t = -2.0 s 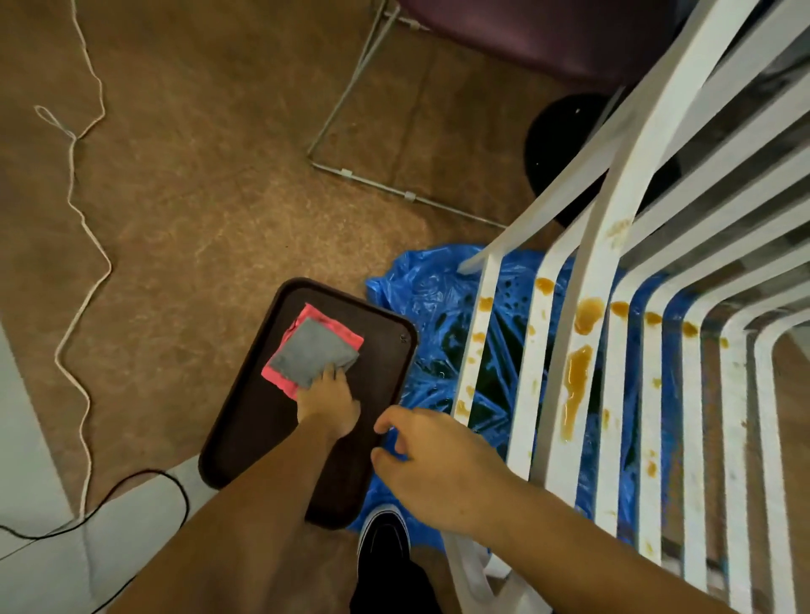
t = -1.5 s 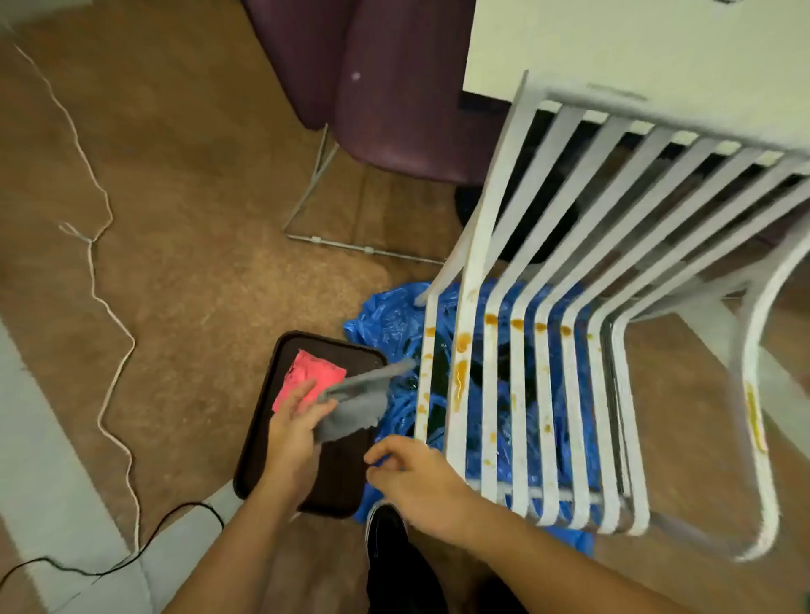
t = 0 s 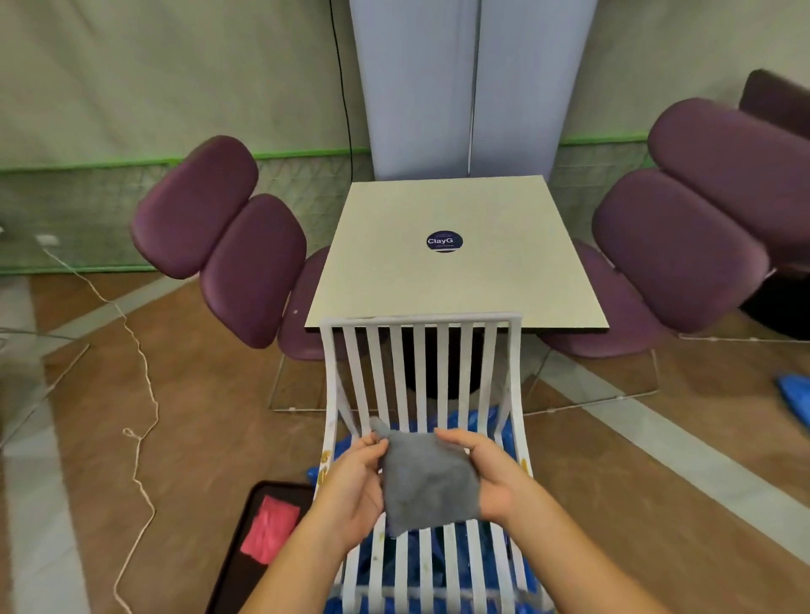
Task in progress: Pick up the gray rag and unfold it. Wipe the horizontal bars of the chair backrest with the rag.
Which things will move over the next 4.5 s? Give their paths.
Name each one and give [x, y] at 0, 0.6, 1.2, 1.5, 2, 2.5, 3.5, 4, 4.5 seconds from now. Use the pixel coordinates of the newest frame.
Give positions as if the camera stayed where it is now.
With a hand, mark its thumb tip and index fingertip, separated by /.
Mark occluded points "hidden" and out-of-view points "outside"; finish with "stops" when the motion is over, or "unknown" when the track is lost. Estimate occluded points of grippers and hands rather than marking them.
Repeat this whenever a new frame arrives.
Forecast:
gray rag: [428, 479] [366, 403] [254, 424] [266, 424] [362, 408] [452, 378] [515, 286] [489, 307] [435, 312]
left hand: [389, 446]/[395, 438] [340, 404]/[352, 387] [244, 392]/[253, 384] [254, 390]/[268, 388] [338, 373]/[357, 385] [433, 353]/[440, 355] [425, 370]/[428, 372] [379, 406]/[383, 409] [332, 401]/[320, 401]
right hand: [425, 448]/[418, 453] [391, 396]/[379, 386] [309, 391]/[278, 392] [313, 381]/[297, 377] [412, 376]/[379, 386] [449, 365]/[441, 370] [510, 292]/[513, 286] [480, 312]/[485, 303] [424, 319]/[433, 308]

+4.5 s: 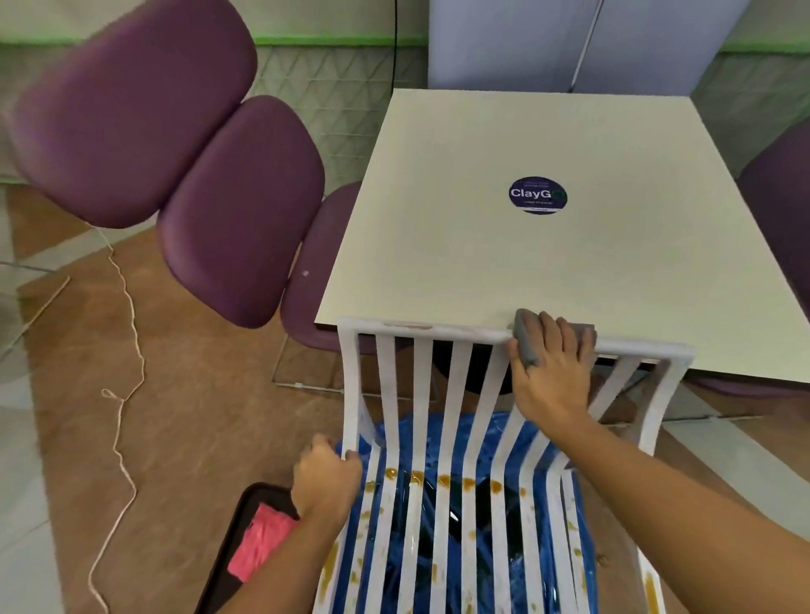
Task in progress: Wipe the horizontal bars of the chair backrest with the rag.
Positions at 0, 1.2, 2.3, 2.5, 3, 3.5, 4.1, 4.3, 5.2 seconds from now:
gray rag: [547, 338] [336, 375] [350, 448] [343, 474] [346, 441] [345, 440] [330, 539] [343, 417] [333, 474]
left hand: [352, 452]/[334, 446] [314, 497]/[308, 479] outside outside/[313, 613] outside/[313, 613] outside/[310, 611] outside stops
right hand: [518, 342]/[530, 319] [325, 405]/[327, 364] [349, 473]/[337, 438] [342, 500]/[336, 458] [345, 469]/[336, 426] [343, 466]/[332, 426] [330, 572]/[319, 527] [341, 445]/[328, 403] [329, 493]/[326, 455]

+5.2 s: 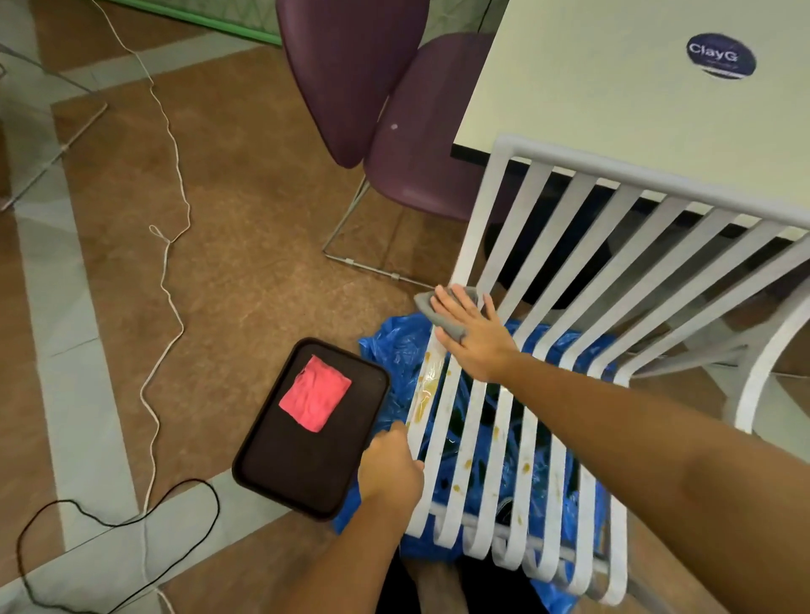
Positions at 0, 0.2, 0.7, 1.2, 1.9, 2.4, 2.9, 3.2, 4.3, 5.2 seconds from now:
gray rag: [445, 311] [443, 315] [432, 344] [415, 399] [420, 389] [437, 352] [394, 496] [416, 416] [421, 393] [422, 377]
left hand: [415, 459]/[403, 437] [417, 457]/[405, 434] [417, 461]/[415, 443] [410, 470]/[406, 451] [387, 456]/[403, 450] [385, 459]/[404, 478] [350, 463]/[372, 471] [364, 438]/[381, 446] [402, 411]/[415, 439] [408, 414]/[409, 428]
right hand: [441, 327]/[437, 294] [426, 327]/[434, 297] [413, 355]/[433, 321] [391, 414]/[408, 376] [408, 413]/[413, 370] [431, 369]/[427, 335] [390, 534]/[376, 504] [412, 445]/[404, 408] [416, 417]/[408, 381] [414, 394]/[405, 365]

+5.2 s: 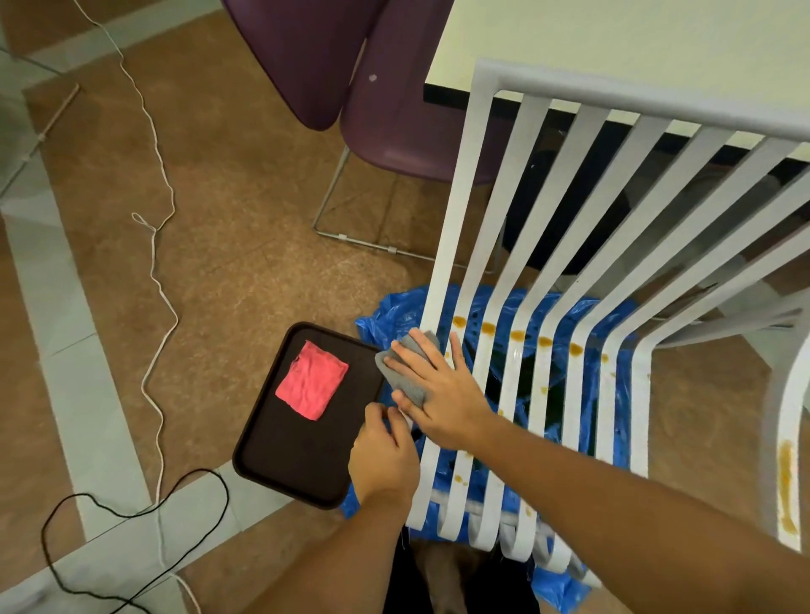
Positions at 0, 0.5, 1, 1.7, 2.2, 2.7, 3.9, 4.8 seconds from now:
gray rag: [406, 367] [416, 339] [437, 279] [416, 374] [420, 333] [440, 266] [426, 330] [406, 376]
left hand: [391, 409]/[395, 424] [388, 408]/[396, 431] [392, 406]/[399, 432] [389, 406]/[376, 395] [401, 406]/[382, 398] [409, 413]/[395, 413] [418, 416]/[403, 418] [396, 425]/[379, 398]
right hand: [396, 388]/[388, 353] [402, 362]/[396, 330] [429, 303]/[413, 272] [417, 393]/[391, 367] [409, 360]/[398, 332] [423, 290]/[418, 268] [416, 354]/[398, 336] [401, 396]/[382, 379]

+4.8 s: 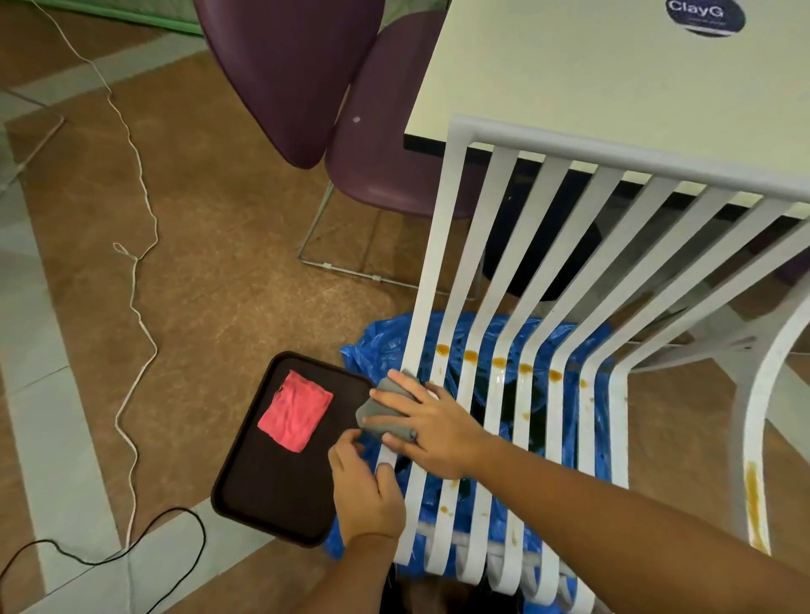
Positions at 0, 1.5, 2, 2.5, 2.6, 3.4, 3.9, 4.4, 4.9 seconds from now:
gray rag: [390, 410] [500, 520] [578, 506] [641, 530] [649, 523] [698, 515] [687, 419] outside outside
left hand: [380, 460]/[363, 433] [386, 445]/[385, 461] [413, 461]/[404, 452] [641, 476]/[620, 483] [648, 480]/[622, 479] [723, 516]/[692, 493] [710, 432]/[675, 390] [794, 188]/outside outside
right hand: [385, 431]/[366, 414] [530, 487]/[505, 485] [590, 528]/[575, 469] [659, 537]/[644, 486] [675, 532]/[666, 488] [752, 585]/[793, 577] [704, 564]/[721, 578] [707, 564]/[717, 576] [717, 568]/[727, 581]

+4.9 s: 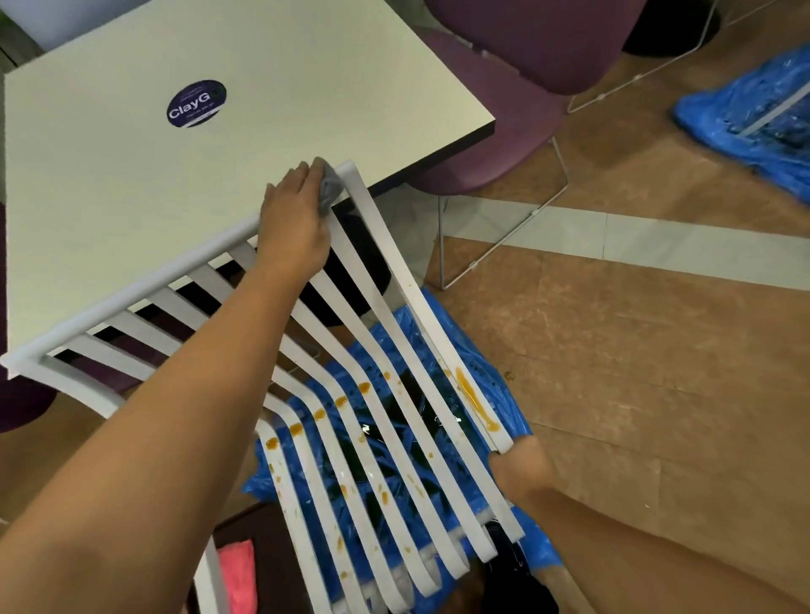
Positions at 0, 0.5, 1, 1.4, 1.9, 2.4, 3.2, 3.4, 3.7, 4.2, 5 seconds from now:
gray rag: [316, 194] [421, 301] [364, 183] [308, 204] [330, 195] [305, 203] [412, 293] [410, 298] [441, 340] [443, 342] [397, 269]
left hand: [312, 214]/[318, 162] [405, 325]/[444, 289] [332, 189]/[353, 147] [320, 217]/[321, 171] [346, 177]/[341, 141] [359, 170]/[342, 164] [453, 314]/[440, 312] [455, 314]/[438, 326] [478, 353]/[462, 365] [479, 352]/[465, 365] [439, 286]/[416, 295]

